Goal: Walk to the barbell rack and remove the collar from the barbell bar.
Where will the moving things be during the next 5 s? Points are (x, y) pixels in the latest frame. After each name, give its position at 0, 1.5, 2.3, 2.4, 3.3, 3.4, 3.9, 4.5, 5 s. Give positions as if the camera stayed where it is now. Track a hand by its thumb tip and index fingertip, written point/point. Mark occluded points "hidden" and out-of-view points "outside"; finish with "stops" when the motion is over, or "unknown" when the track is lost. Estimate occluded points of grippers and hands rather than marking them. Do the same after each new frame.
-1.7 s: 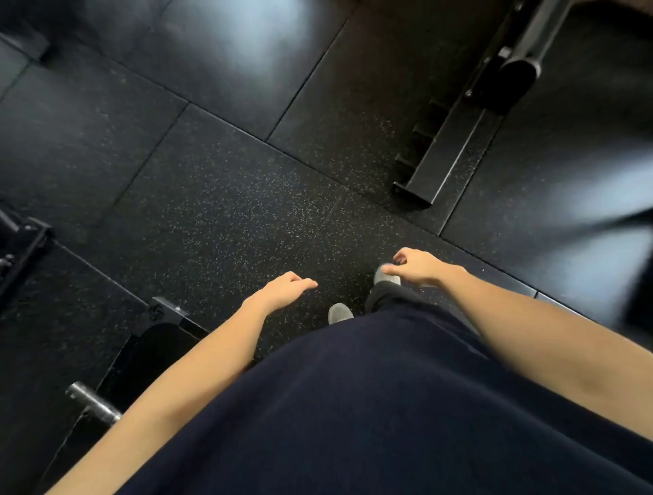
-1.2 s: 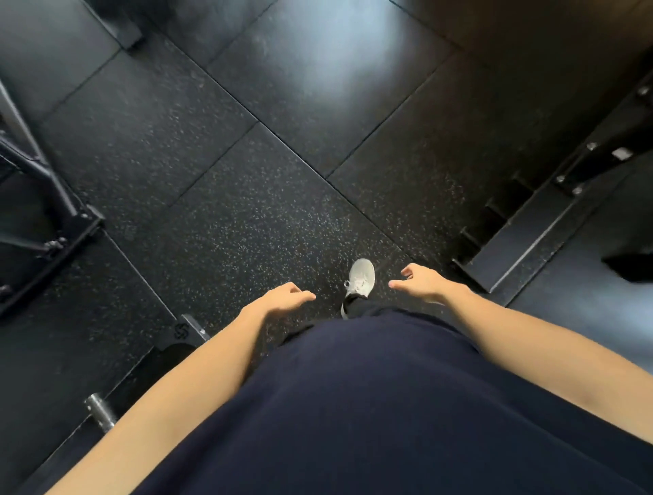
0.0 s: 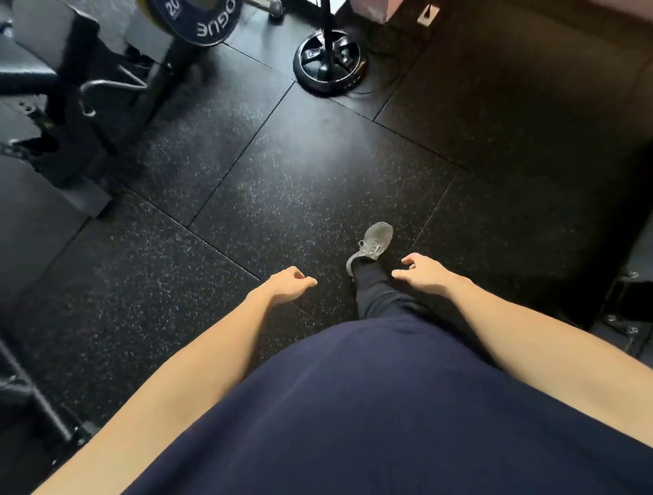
left hand: (315, 280)/(303, 283) (492, 54)/(494, 61) outside outside unknown
right hand: (392, 274)/(402, 263) (506, 84)/(511, 116) outside outside unknown

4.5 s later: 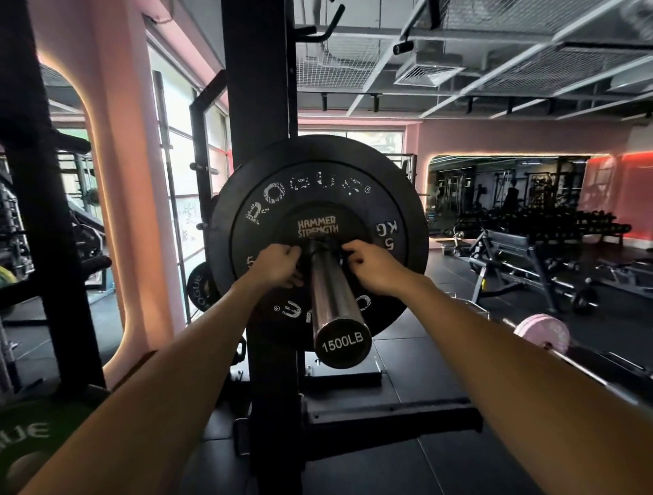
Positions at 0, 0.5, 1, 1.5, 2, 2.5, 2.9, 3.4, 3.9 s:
black barbell collar: (321, 252) (324, 253) (325, 253) (322, 252) (323, 255) (324, 254) (326, 262) (334, 305) (382, 384)
left hand: (296, 248)/(297, 268) (300, 243)/(302, 260) (297, 239)/(302, 258) (309, 240)/(292, 253) (320, 238)/(314, 253) (315, 246)/(307, 260) (316, 249)/(303, 269) (325, 293)/(339, 308) (429, 441)/(404, 419)
right hand: (355, 265)/(344, 248) (358, 278)/(341, 256) (354, 262)/(345, 264) (311, 229)/(341, 246) (320, 228)/(334, 230) (349, 224)/(353, 250) (355, 243)/(356, 266) (387, 280)/(387, 314) (479, 361)/(483, 415)

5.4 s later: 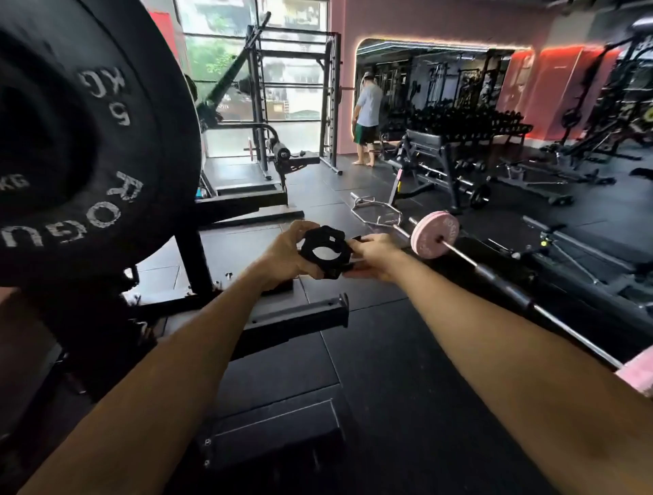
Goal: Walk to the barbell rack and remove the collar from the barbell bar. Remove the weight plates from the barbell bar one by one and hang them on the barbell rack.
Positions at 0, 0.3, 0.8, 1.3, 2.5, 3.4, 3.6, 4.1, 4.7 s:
black barbell collar: (325, 252) (316, 272) (317, 304) (317, 312) (325, 303) stops
small black 2.5 kg Hammer Strength plate: (15, 138) (15, 138) (15, 138) (15, 138) (15, 138) (15, 138) (15, 138) (15, 138) outside
left hand: (317, 283)/(318, 238) (312, 283)/(311, 256) (309, 310)/(313, 287) (309, 318)/(311, 291) (224, 441)/(203, 389) unknown
right hand: (343, 245)/(342, 249) (331, 263)/(332, 264) (328, 293)/(328, 294) (331, 300)/(332, 302) (247, 425)/(255, 372) outside outside (39, 137)/(85, 110) (24, 118)/(38, 80)

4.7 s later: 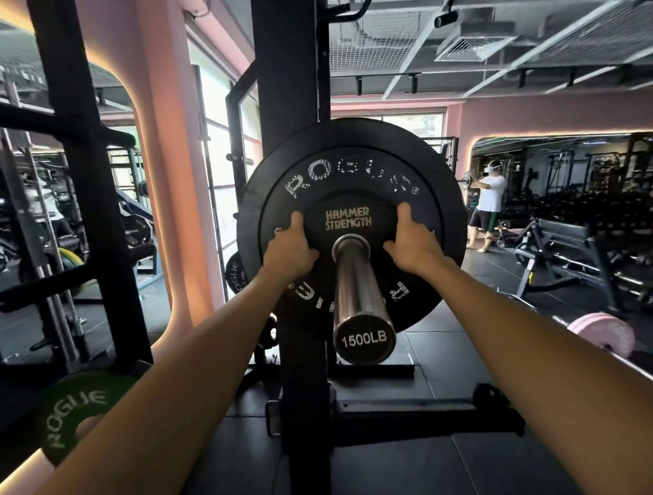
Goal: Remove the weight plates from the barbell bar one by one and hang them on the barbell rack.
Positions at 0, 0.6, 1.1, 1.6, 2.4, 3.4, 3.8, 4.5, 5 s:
small black 2.5 kg Hammer Strength plate: (350, 246) (363, 323) (339, 427) hidden hidden outside outside (19, 118) (56, 125)
left hand: (314, 252)/(299, 225) (268, 318)/(270, 283) outside/(68, 259) unknown
right hand: (388, 242)/(399, 220) (444, 296)/(441, 265) (638, 378)/(592, 276) unknown

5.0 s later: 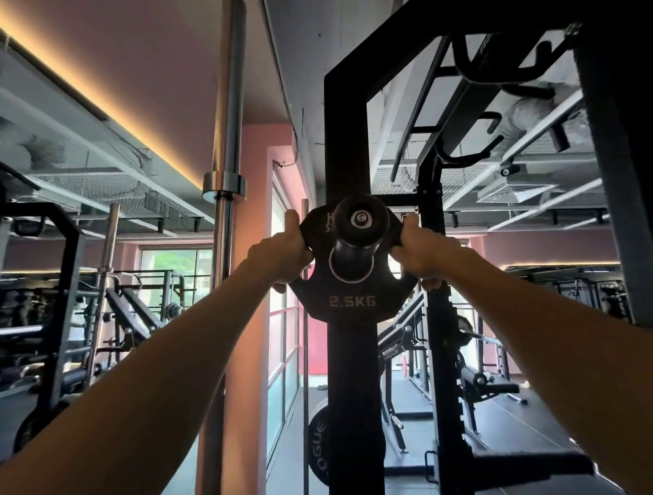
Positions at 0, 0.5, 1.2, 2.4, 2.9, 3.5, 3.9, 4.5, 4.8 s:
left hand: (310, 248)/(298, 231) (316, 320)/(294, 304) unknown
right hand: (394, 245)/(406, 229) (396, 302)/(417, 294) outside unknown

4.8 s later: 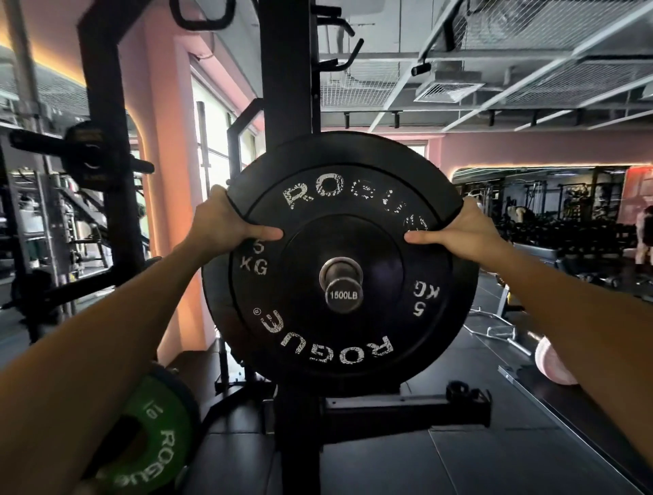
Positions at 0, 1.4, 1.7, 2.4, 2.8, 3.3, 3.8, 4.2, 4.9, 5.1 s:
large black 5 kg Rogue plate: (340, 270) outside outside (10, 295) (64, 293) (104, 276) stops
left hand: (281, 232)/(235, 197) outside outside outside outside (58, 260)/(46, 239) (66, 259)/(54, 240) (41, 265)/(40, 246) outside outside
right hand: (404, 235)/(437, 210) outside outside (11, 263)/(82, 243) (80, 266)/(130, 246) (123, 256)/(161, 238) (134, 255)/(169, 239) (105, 259)/(145, 239) (20, 283)/(67, 253) outside/(27, 273)

